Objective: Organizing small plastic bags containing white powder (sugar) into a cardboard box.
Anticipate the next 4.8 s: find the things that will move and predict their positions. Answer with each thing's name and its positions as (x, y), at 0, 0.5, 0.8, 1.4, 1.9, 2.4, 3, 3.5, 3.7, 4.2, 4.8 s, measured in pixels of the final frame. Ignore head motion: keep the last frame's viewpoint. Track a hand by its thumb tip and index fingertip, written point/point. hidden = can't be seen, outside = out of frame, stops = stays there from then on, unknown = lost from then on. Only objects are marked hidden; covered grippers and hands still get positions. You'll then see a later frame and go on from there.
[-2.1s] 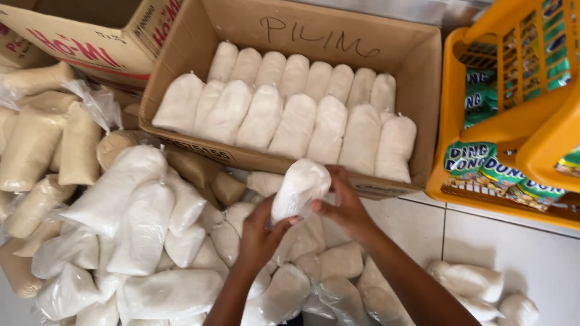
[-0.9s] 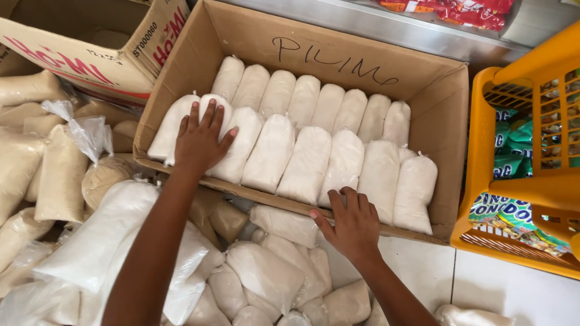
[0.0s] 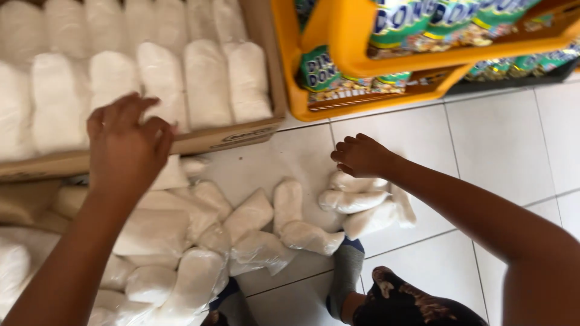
bag of white sugar: (355, 182) (350, 168) (354, 167) (285, 185) outside outside outside outside outside stops
bag of white sugar: (353, 201) (353, 201) (353, 201) (353, 201) (353, 201) (353, 201) (353, 201) (353, 201) (353, 201) (320, 197) (283, 188)
left hand: (173, 125)/(160, 126) (295, 237)/(305, 210) (308, 216)/(305, 192) (302, 172)/(285, 147) outside outside outside outside (12, 109)/outside (296, 187)/(302, 162) (273, 162)/(275, 157)
right hand: (341, 169)/(339, 160) (343, 176)/(339, 156) (345, 181)/(347, 166) (289, 224)/(282, 163) (185, 186)/(173, 140) (213, 174)/(207, 137) (209, 173)/(207, 139) (198, 166)/(188, 135) (261, 171)/(258, 162) (322, 200)/(321, 178) (283, 197)/(283, 176)

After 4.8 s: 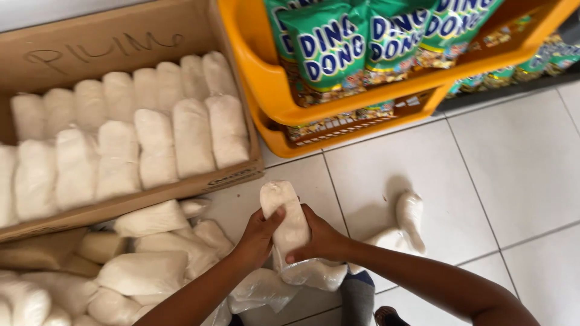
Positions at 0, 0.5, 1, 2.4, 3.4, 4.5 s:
bag of white sugar: (285, 223) (210, 138) (235, 129) (231, 125) stops
bag of white sugar: (382, 243) (382, 243) (382, 243) (273, 215) (290, 233) (204, 168)
left hand: (275, 199)/(281, 192) (163, 86)/(202, 92) (244, 120)/(225, 99) (281, 214)/(273, 191) (291, 277)/(294, 251) (197, 126)/(198, 141)
right hand: (290, 231)/(292, 210) (271, 249)/(274, 232) (297, 231)/(299, 226) (287, 253)/(279, 201) (300, 219)/(295, 197) (349, 198)/(363, 164)

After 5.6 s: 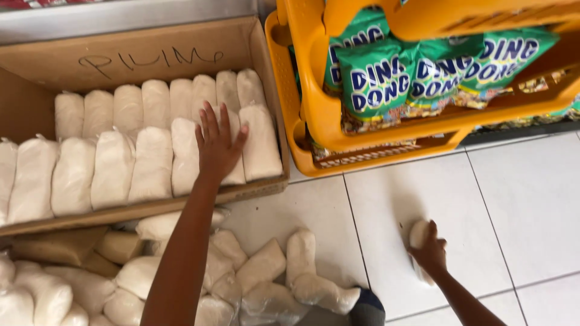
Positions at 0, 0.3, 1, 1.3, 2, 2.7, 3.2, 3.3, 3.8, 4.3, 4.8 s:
bag of white sugar: (421, 249) (343, 241) (81, 173) (155, 155) (212, 159) (212, 164) (197, 161) stops
bag of white sugar: (301, 254) (301, 254) (301, 254) (301, 254) (301, 254) (301, 254) (295, 266) (283, 269) (163, 193) (172, 157) (172, 165)
left hand: (246, 129)/(221, 104) (276, 183)/(265, 159) (125, 111)/(134, 69) (157, 88)/(182, 106) (227, 130)/(219, 112) (232, 149)/(215, 127) (250, 215)/(238, 188) (261, 256)/(249, 222) (182, 202)/(183, 189) (169, 171)/(156, 168) (293, 238)/(280, 233)
right hand: (393, 265)/(411, 240) (340, 237)/(333, 212) (206, 193)/(209, 159) (204, 191)/(205, 160) (283, 263)/(287, 253) (313, 267)/(289, 252) (323, 255)/(308, 251) (318, 252)/(303, 250) (172, 133)/(175, 113) (174, 139)/(176, 123) (173, 136)/(160, 108)

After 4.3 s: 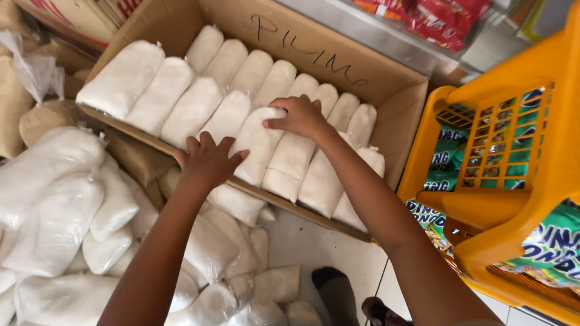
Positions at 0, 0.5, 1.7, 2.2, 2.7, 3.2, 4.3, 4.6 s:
bag of white sugar: (257, 145) (253, 151) hidden (265, 163) stops
bag of white sugar: (304, 314) (304, 314) (231, 176) (213, 143) (231, 138) (217, 121) (200, 130) (200, 130)
bag of white sugar: (207, 245) (207, 245) (207, 245) (207, 245) (207, 245) (207, 245) (207, 245) (185, 241)
left hand: (246, 154)/(231, 142) (317, 277)/(304, 262) (209, 209)/(213, 164) (198, 162)/(206, 162) (211, 142)/(192, 127) (246, 130)/(220, 110) (240, 258)/(209, 230) (222, 239)/(183, 249)
right hand: (264, 128)/(270, 112) (265, 124)/(269, 94) (219, 135)/(209, 126) (241, 106)/(241, 85) (234, 117)/(235, 103) (216, 80)/(212, 76) (239, 81)/(237, 57) (215, 126)/(206, 108)

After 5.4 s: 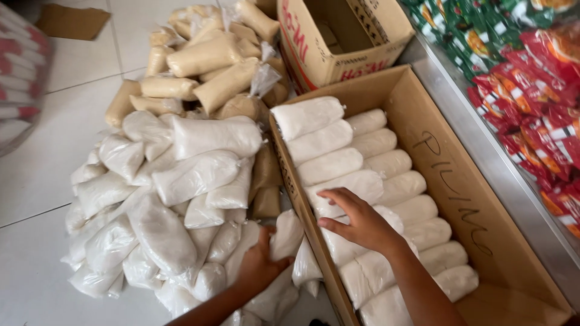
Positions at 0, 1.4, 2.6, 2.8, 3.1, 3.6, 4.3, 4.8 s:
bag of white sugar: (285, 237) (336, 163) (341, 163) stops
bag of white sugar: hidden hidden (290, 322) (299, 248) (318, 208) (311, 185) (335, 134) (328, 136)
left hand: (291, 275)/(277, 242) (338, 183)/(335, 151) outside/(286, 321) (299, 273)/(309, 243) (306, 247)/(299, 215) (296, 187)/(285, 178) (344, 136)/(343, 116) (281, 124)/(258, 113)
right hand: (318, 222)/(319, 195) (348, 151)/(348, 136) (306, 267)/(294, 223) (300, 291)/(287, 261) (336, 214)/(311, 204) (356, 171)/(353, 162) (360, 121)/(363, 138) (379, 139)/(383, 134)

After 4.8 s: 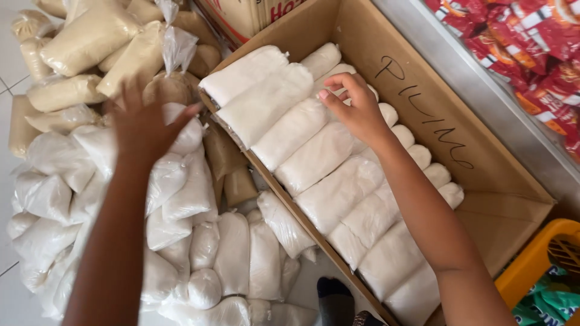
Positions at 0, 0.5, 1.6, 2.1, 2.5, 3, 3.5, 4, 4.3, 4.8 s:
bag of white sugar: (136, 140) (215, 105) (309, 67) (320, 63) stops
bag of white sugar: (161, 183) (161, 183) (161, 183) (161, 183) (161, 174) (342, 136) (388, 68) (332, 86) (337, 85) (346, 86)
left hand: (206, 112)/(176, 103) (215, 90)/(178, 98) (283, 119)/(273, 91) (182, 161)/(134, 125) (172, 173)/(140, 176) (309, 131)/(294, 128) (322, 144)/(301, 109) (312, 143)/(293, 108) (290, 149)/(282, 126) (209, 200)/(177, 175)
right hand: (322, 94)/(326, 85) (270, 152)/(271, 116) (304, 75)/(310, 94) (322, 85)/(323, 87) (243, 171)/(243, 162) (315, 156)/(319, 131) (376, 68)/(395, 57) (323, 99)/(333, 87) (319, 112)/(317, 89) (293, 145)/(290, 145)

